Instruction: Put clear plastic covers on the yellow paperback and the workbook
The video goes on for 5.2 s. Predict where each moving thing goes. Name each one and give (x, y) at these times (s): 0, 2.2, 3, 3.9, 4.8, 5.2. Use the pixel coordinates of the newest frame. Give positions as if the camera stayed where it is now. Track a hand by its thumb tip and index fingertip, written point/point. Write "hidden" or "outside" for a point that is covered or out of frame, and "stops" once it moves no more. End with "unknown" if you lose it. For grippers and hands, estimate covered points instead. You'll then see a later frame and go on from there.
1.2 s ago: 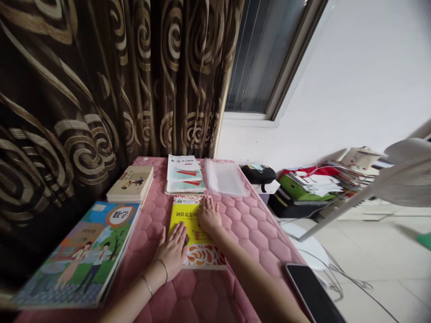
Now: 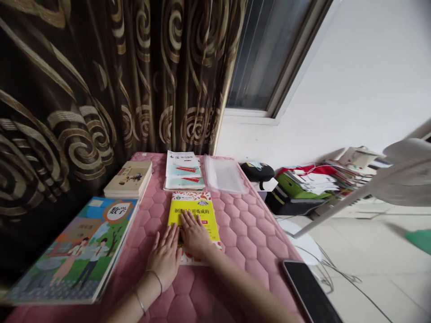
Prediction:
left hand: (177, 247)/(180, 229) (174, 214)/(171, 210) (168, 247)/(171, 239) (164, 250)/(168, 241) (183, 249)/(188, 252) (174, 249)/(177, 253)
right hand: (183, 227)/(182, 213) (214, 210)/(209, 211) (220, 251)/(212, 241) (221, 254)/(215, 246) (194, 257)/(191, 247) (205, 253)/(202, 250)

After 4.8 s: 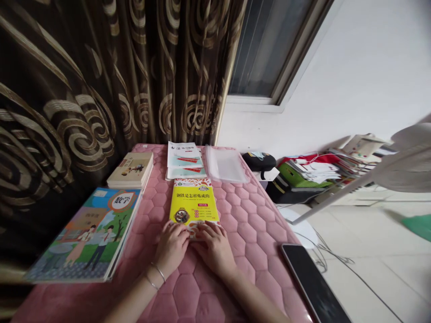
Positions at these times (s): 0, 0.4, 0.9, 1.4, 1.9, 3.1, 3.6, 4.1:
left hand: (186, 235)/(190, 238) (177, 235)/(180, 238) (169, 236)/(171, 239) (185, 240)/(192, 239) (171, 237)/(175, 239) (170, 237)/(176, 238) (172, 223)/(172, 223) (180, 229)/(178, 229)
right hand: (196, 242)/(194, 233) (207, 238)/(204, 235) (222, 238)/(216, 233) (199, 241)/(196, 231) (215, 237)/(211, 233) (218, 237)/(213, 233) (214, 215)/(212, 220) (203, 192)/(203, 189)

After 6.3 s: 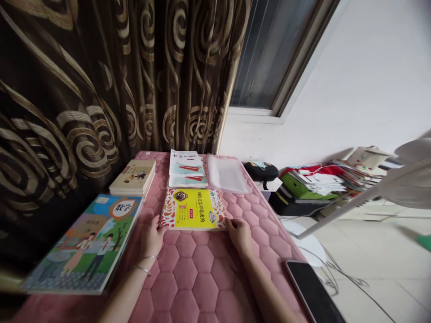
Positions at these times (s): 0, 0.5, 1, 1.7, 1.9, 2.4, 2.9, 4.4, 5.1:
left hand: (164, 225)/(162, 215) (166, 227)/(172, 224) (184, 226)/(188, 227) (157, 226)/(163, 228) (161, 227)/(164, 228) (187, 227)/(188, 224) (160, 225)/(166, 224) (160, 226)/(165, 225) (176, 225)/(181, 224)
right hand: (227, 218)/(225, 228) (225, 220)/(223, 220) (200, 226)/(200, 224) (232, 227)/(222, 224) (229, 229)/(222, 223) (203, 227)/(205, 219) (231, 226)/(223, 222) (228, 225)/(222, 223) (199, 191)/(199, 192)

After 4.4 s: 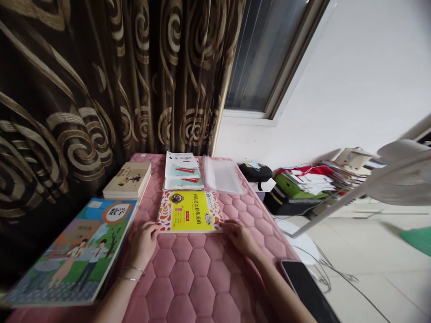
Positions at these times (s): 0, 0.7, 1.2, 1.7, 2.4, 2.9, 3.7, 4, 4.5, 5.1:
yellow paperback book: (190, 211) (190, 214) (189, 241) (188, 243) (190, 204) stops
left hand: (156, 230)/(161, 228) (172, 228)/(177, 227) (154, 230)/(164, 220) (167, 237)/(162, 238) (177, 192)/(174, 195) (171, 203)/(170, 201) (180, 230)/(186, 229) (176, 231)/(179, 230) (165, 230)/(171, 230) (182, 231)/(189, 233)
right hand: (225, 227)/(219, 225) (195, 194)/(196, 195) (208, 226)/(212, 232) (208, 232)/(214, 242) (207, 202)/(209, 211) (209, 205)/(210, 213) (189, 234)/(189, 230) (198, 230)/(197, 231) (216, 231)/(212, 230) (190, 231)/(189, 230)

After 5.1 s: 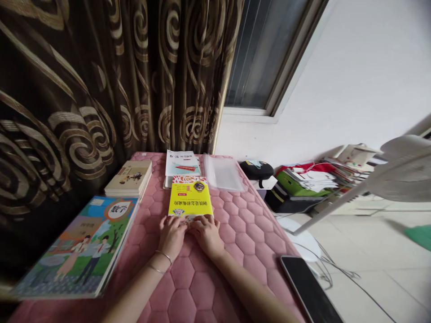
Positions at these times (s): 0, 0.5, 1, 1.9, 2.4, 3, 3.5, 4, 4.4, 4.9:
yellow paperback book: (190, 200) (190, 201) (191, 201) (190, 202) (183, 224) (194, 211) (193, 209) stops
left hand: (183, 227)/(189, 230) (164, 227)/(170, 228) (185, 227)/(190, 228) (173, 209)/(170, 210) (162, 217)/(160, 219) (183, 193)/(180, 190) (180, 190)/(175, 185) (171, 225)/(173, 215) (168, 226)/(172, 214) (178, 228)/(180, 217)
right hand: (191, 227)/(189, 227) (215, 227)/(212, 227) (192, 228)/(191, 226) (207, 201)/(208, 199) (200, 229)/(205, 221) (222, 207)/(222, 205) (221, 207)/(223, 206) (221, 207)/(221, 208) stops

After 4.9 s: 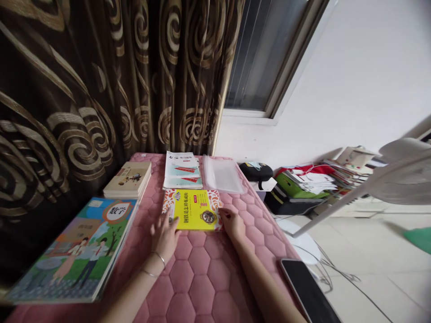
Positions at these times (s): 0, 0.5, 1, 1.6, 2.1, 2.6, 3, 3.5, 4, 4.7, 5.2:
yellow paperback book: (191, 209) (192, 209) (191, 209) (191, 209) (191, 210) (191, 209) (191, 209) (190, 210) (190, 211) (192, 224) (191, 219)
left hand: (177, 230)/(180, 219) (184, 228)/(189, 225) (160, 228)/(168, 225) (185, 227)/(192, 227) (157, 228)/(166, 226) (182, 227)/(188, 226) (164, 228)/(170, 227) (166, 229)/(168, 227) (169, 231)/(168, 225) (177, 199)/(174, 197) (168, 216)/(172, 208)
right hand: (222, 211)/(219, 209) (202, 228)/(197, 226) (227, 229)/(220, 225) (193, 224)/(188, 226) (224, 228)/(220, 225) (197, 228)/(196, 228) (219, 227)/(215, 225) (209, 211)/(208, 208) (193, 192)/(197, 192) (213, 216)/(212, 221) (212, 210)/(210, 215)

